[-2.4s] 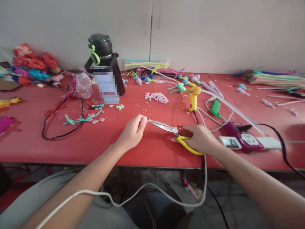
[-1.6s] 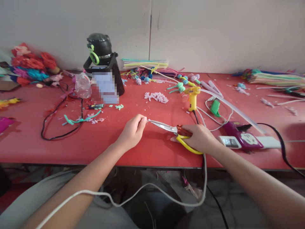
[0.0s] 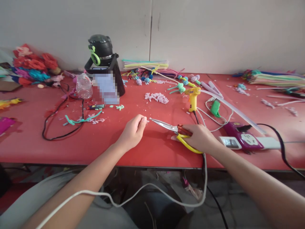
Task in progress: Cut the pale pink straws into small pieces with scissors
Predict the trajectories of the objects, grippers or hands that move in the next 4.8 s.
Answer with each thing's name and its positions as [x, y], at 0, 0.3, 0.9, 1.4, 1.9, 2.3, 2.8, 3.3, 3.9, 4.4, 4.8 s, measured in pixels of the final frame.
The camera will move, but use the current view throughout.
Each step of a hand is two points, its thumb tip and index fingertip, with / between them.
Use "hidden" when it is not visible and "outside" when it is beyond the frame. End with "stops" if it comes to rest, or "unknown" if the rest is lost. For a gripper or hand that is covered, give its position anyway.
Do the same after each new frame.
yellow and red handled scissors: [178, 132] [173, 123] [173, 121] [172, 122] [169, 122] [169, 122] [171, 120] [172, 115] [170, 115] [171, 116] [180, 113]
short pale pink straw piece: [148, 121] [142, 115] [136, 123] [136, 123] [136, 123] [136, 123] [136, 123] hidden hidden hidden hidden
short pale pink straw piece: hidden hidden hidden hidden hidden [149, 96] [140, 97] [156, 128] [155, 130] [155, 129] [157, 128]
left hand: [146, 119]/[143, 127] [140, 114]/[138, 121] [133, 117]/[133, 119] [143, 100]/[143, 100] [150, 101]/[150, 100] [148, 95]/[148, 97] [141, 95]/[140, 98] [158, 124]/[148, 125] [157, 126]/[150, 126] [156, 125]/[151, 128] [156, 127]/[155, 132]
right hand: [172, 137]/[188, 138] [168, 129]/[181, 131] [174, 124]/[182, 124] [171, 125]/[179, 126] [170, 126]/[177, 128] [170, 126]/[176, 128] [173, 125]/[178, 128] [155, 128]/[167, 129] [155, 131]/[166, 129] [156, 132]/[168, 128] [160, 128]/[173, 126]

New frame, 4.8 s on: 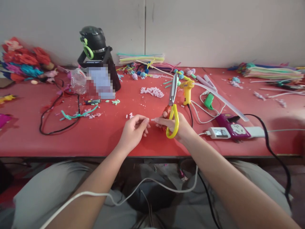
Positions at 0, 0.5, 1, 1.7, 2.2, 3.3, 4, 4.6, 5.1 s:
yellow and red handled scissors: [172, 106] [168, 106] [167, 105] [166, 105] [168, 118] [167, 121] stops
short pale pink straw piece: [151, 120] [151, 121] [151, 121] [149, 121] [133, 106] [140, 107] stops
left hand: [150, 119]/[149, 124] [151, 120]/[149, 124] [151, 120]/[149, 124] [147, 118]/[146, 125] [132, 105]/[131, 112] [138, 106]/[136, 113] stops
right hand: [153, 120]/[166, 118] [152, 120]/[164, 119] [152, 121]/[163, 118] [152, 119]/[164, 119] [165, 125]/[179, 125] [161, 128]/[179, 127] stops

